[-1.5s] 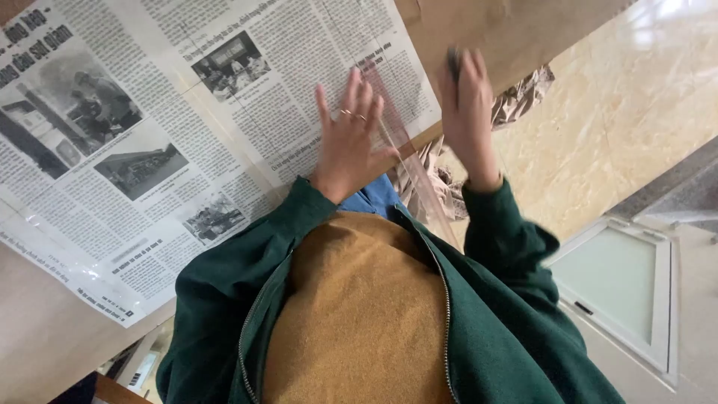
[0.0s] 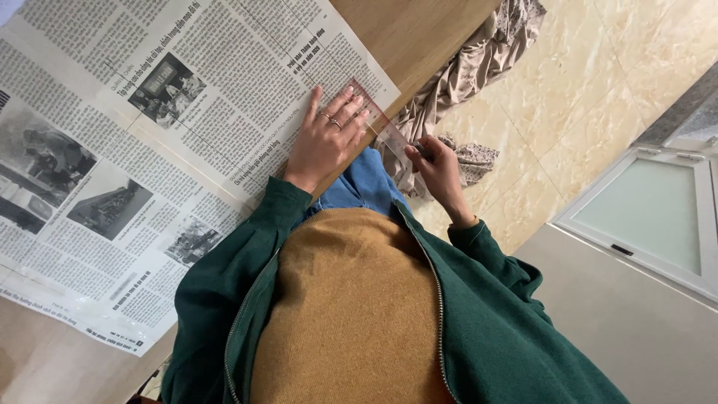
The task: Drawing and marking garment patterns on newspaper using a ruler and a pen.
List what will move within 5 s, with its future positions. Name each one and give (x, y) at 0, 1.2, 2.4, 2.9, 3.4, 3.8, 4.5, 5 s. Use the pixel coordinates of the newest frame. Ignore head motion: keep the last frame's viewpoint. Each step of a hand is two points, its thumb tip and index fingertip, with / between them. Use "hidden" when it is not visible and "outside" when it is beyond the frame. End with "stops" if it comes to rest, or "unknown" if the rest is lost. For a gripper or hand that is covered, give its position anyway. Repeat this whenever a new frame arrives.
long transparent red ruler: (413, 155) (416, 170) (378, 128) (383, 114) (385, 113) (384, 113) (380, 97) (388, 113)
black pen: (422, 149) (458, 99) (409, 146) (425, 133) (425, 133) (441, 108) (276, 4) (454, 100)
left hand: (364, 127)/(367, 111) (362, 128)/(365, 112) (279, 56)/(257, 34) (274, 57)/(257, 40) (283, 55)/(259, 42) (337, 78)/(250, 28) (325, 82)/(253, 29) (338, 78)/(252, 28)
right hand: (406, 149)/(409, 154) (442, 95)/(423, 100) (389, 166)/(396, 126) (405, 142)/(410, 120) (407, 142)/(411, 118) (433, 104)/(410, 103) (261, 6)/(259, 3) (445, 101)/(444, 104)

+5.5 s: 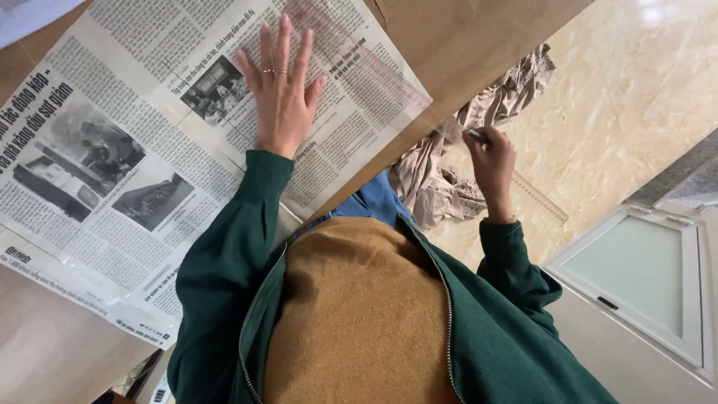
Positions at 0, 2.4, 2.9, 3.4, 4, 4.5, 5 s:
long transparent red ruler: (435, 117) hidden hidden (429, 124) (421, 197) (441, 190) (440, 186)
black pen: (477, 136) (345, 73) (433, 133) (457, 130) (440, 208) (449, 196) (449, 193)
right hand: (462, 134)/(468, 137) (337, 75)/(332, 64) (422, 128)/(419, 125) (446, 130)/(453, 126) (420, 200)/(423, 199) (433, 190)/(440, 190) (432, 186)/(439, 188)

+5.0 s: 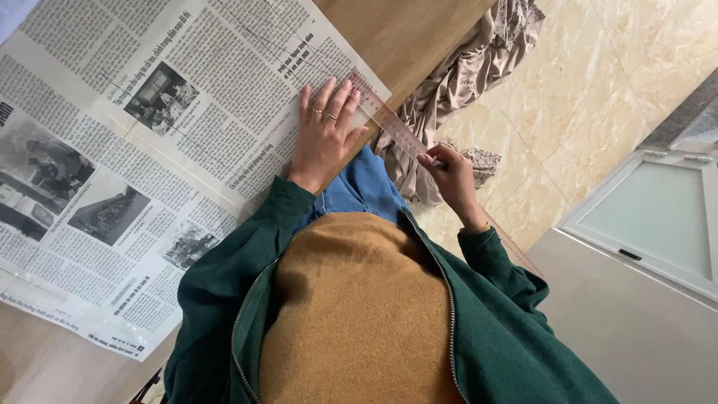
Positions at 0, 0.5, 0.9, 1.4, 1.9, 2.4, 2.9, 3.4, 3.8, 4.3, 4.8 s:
long transparent red ruler: (423, 155) (422, 153) (422, 153) (421, 152) (429, 162) (428, 159) (427, 159) (419, 151) (430, 168) (371, 150) (369, 144)
black pen: (435, 162) (434, 161) (433, 160) (433, 158) (472, 123) (392, 69) (389, 73) (444, 120) (467, 209) (410, 184) (407, 175)
left hand: (370, 126)/(358, 93) (369, 125)/(357, 91) (368, 124)/(355, 90) (369, 124)/(353, 90) (372, 132)/(355, 92) (360, 129)/(355, 90) (371, 133)/(354, 90) (367, 138)/(351, 91) (371, 136)/(350, 91) (294, 86)/(261, 38) (292, 81)/(263, 38)
right hand: (417, 157)/(424, 158) (416, 156)/(423, 158) (415, 155)/(423, 157) (416, 153)/(423, 154) (456, 109)/(445, 109) (373, 53)/(383, 69) (370, 57)/(377, 73) (425, 89)/(415, 90) (449, 184)/(457, 191) (390, 156)/(403, 166) (385, 149)/(401, 157)

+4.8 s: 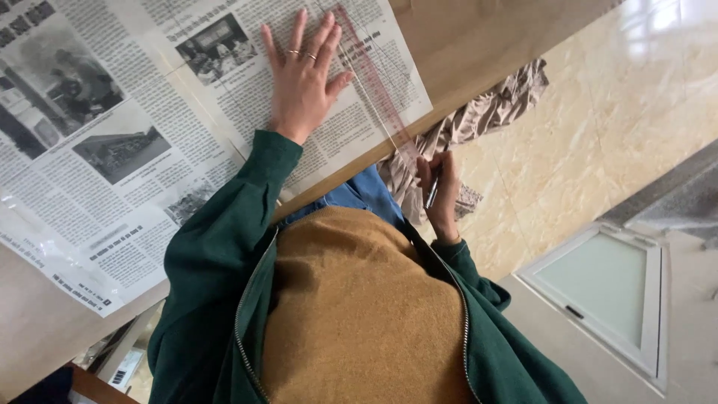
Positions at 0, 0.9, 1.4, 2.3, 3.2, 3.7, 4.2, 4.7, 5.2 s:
long transparent red ruler: (408, 149) (409, 148) (410, 150) (361, 77) (403, 148) (310, 220) (310, 228) (305, 225) (301, 224)
black pen: (433, 187) (436, 183) (443, 166) (383, 9) (429, 183) (352, 267) (338, 264) (334, 262) (324, 251)
left hand: (356, 71)/(339, 22) (355, 68)/(343, 27) (358, 67)/(343, 26) (361, 69)/(338, 31) (366, 76)/(337, 28) (263, 158)/(234, 117) (257, 160)/(237, 125) stops
right hand: (420, 158)/(431, 170) (421, 156)/(433, 167) (432, 151)/(437, 152) outside/(354, 4) (422, 149)/(426, 157) (332, 237)/(348, 250) (323, 233)/(337, 247) (320, 231)/(332, 245) (311, 222)/(324, 235)

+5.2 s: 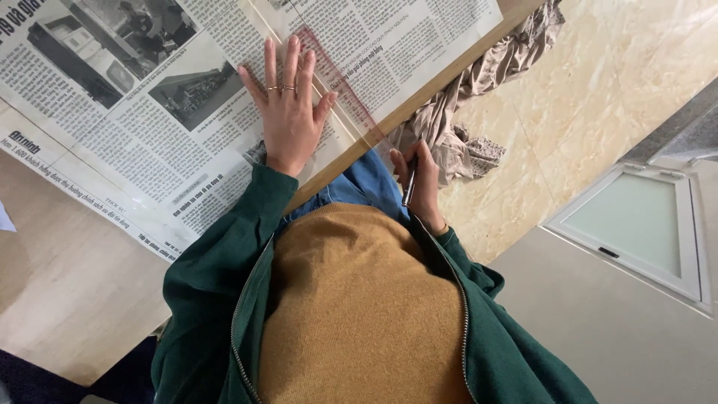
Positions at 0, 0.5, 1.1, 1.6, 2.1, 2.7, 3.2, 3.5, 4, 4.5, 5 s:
long transparent red ruler: (387, 151) (386, 150) (386, 149) (382, 149) (352, 123) (353, 122) (388, 150) (391, 91) (311, 25) stops
black pen: (411, 180) (410, 176) (410, 174) (418, 101) (343, 34) (364, 30) (425, 193) (445, 99) outside outside outside
left hand: (338, 88)/(312, 47) (338, 87)/(309, 44) (338, 86)/(308, 42) (339, 88)/(305, 43) (320, 80)/(309, 44) (314, 82)/(308, 50) (356, 98)/(317, 44) (387, 100)/(372, 88) (346, 46)/(309, 17) (353, 55)/(322, 20) (351, 53)/(322, 17)
right hand: (393, 151)/(409, 163) (392, 147)/(408, 161) (391, 145)/(408, 158) (390, 80)/(376, 73) (313, 15)/(326, 32) (335, 11)/(337, 22) (408, 188)/(422, 163) (418, 96)/(428, 81) outside outside outside

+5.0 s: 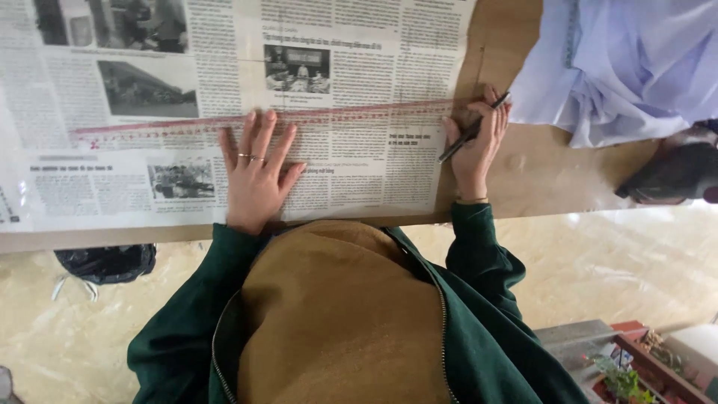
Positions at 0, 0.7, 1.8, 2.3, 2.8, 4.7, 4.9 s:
long transparent red ruler: (289, 120) (292, 119) (292, 121) (286, 120) (287, 120) (252, 44) (252, 44)
black pen: (473, 128) (476, 127) (411, 122) (316, 114) (495, 100) hidden hidden
left hand: (305, 163)/(298, 125) (306, 162)/(297, 124) (311, 159)/(301, 126) (335, 169)/(312, 131) (334, 168)/(317, 125) (308, 136)/(263, 91) (309, 136)/(263, 91)
right hand: (441, 117)/(468, 109) (443, 117)/(471, 107) (376, 120)/(385, 115) (294, 115)/(296, 112) (467, 93)/(470, 98) unknown

